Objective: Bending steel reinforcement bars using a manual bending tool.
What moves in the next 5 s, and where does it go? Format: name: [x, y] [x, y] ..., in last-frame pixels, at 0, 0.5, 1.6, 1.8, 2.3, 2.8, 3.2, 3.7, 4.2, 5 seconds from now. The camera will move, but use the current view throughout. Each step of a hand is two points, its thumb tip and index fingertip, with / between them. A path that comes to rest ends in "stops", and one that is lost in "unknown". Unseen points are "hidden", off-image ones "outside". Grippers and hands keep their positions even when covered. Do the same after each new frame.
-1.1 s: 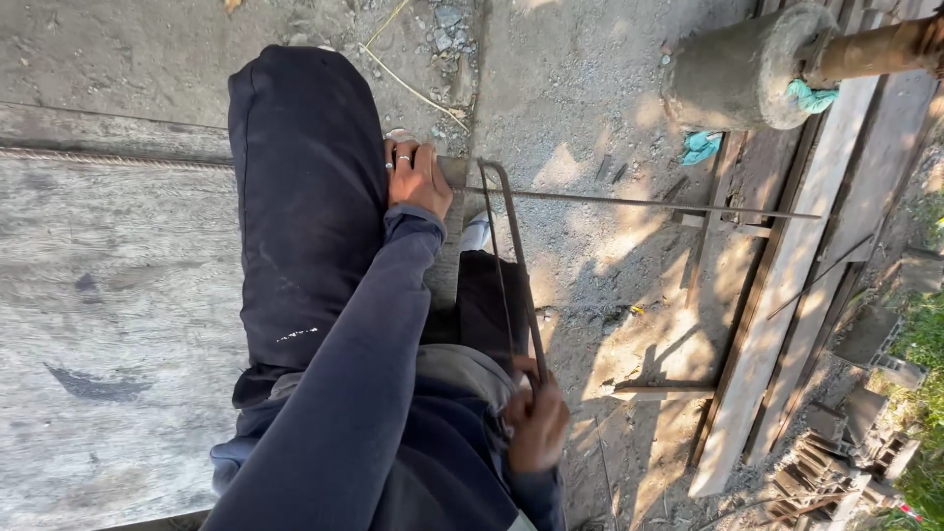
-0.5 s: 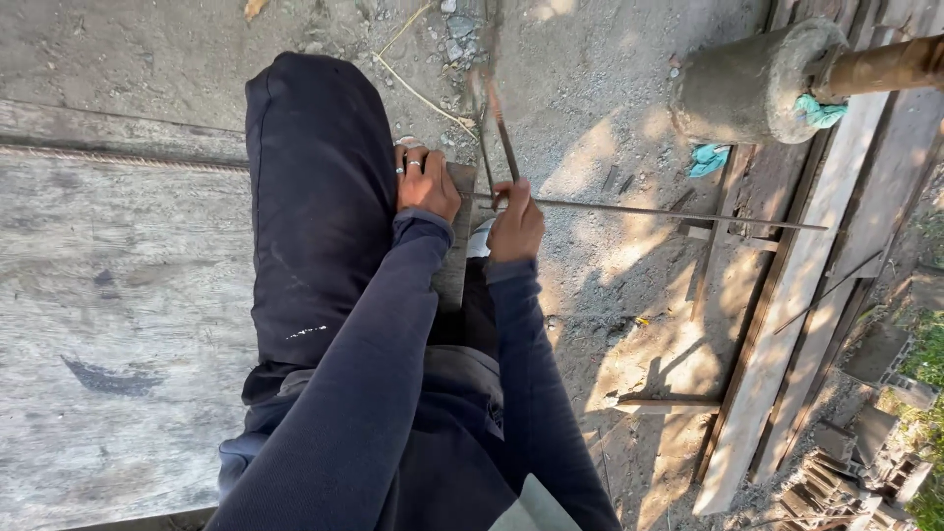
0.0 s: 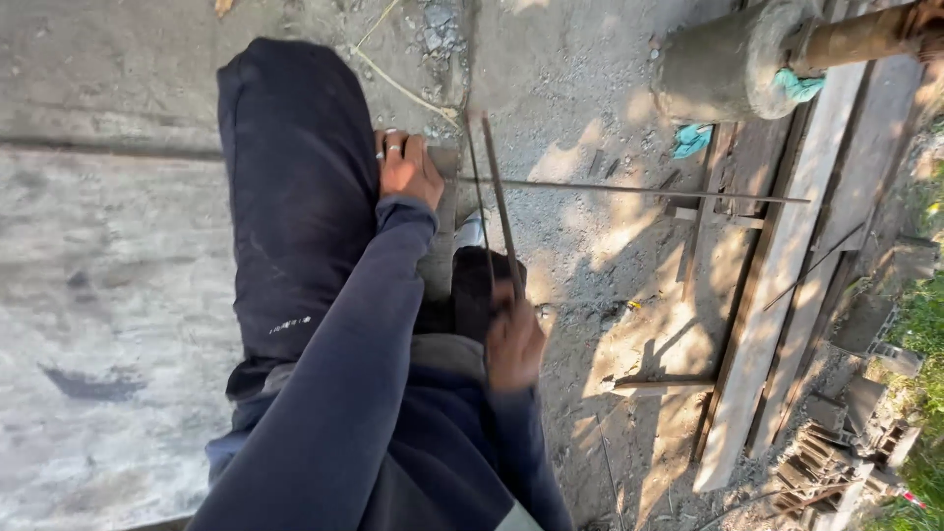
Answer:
rusty metal-frame hacksaw: [499, 218] [484, 83] [504, 217] [485, 75] [488, 141] [510, 227] [485, 109] [501, 158] [492, 135] [494, 217]
right hand: [515, 303]/[504, 291] [513, 189]/[476, 180] [531, 309]/[503, 304] [510, 185]/[476, 177] [514, 200]/[476, 204] [533, 324]/[501, 312] [511, 162]/[487, 155] [532, 246]/[494, 260] [507, 244]/[497, 247] [521, 317]/[493, 325]

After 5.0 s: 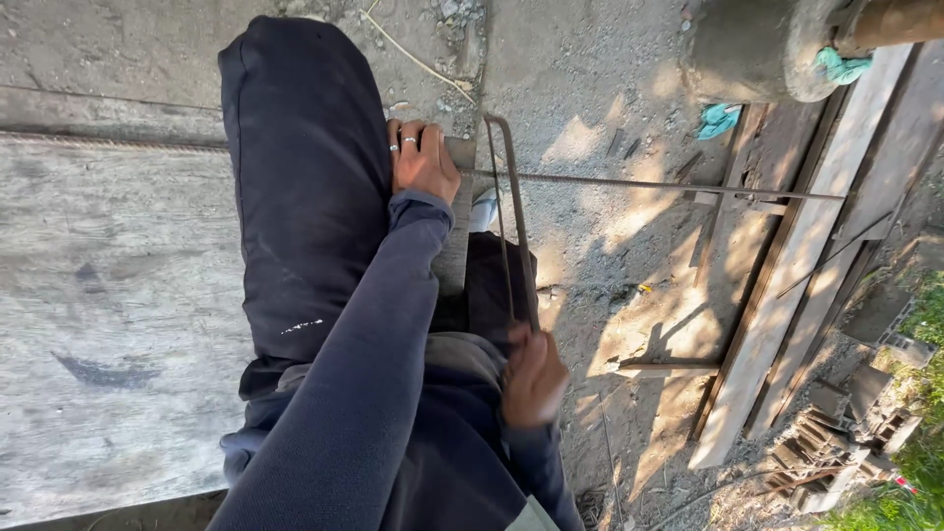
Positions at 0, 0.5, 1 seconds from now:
rusty metal-frame hacksaw: [515, 229] [510, 138] [507, 109]
right hand: [540, 336]/[509, 340] [535, 239]/[501, 244] [515, 206]/[489, 206]

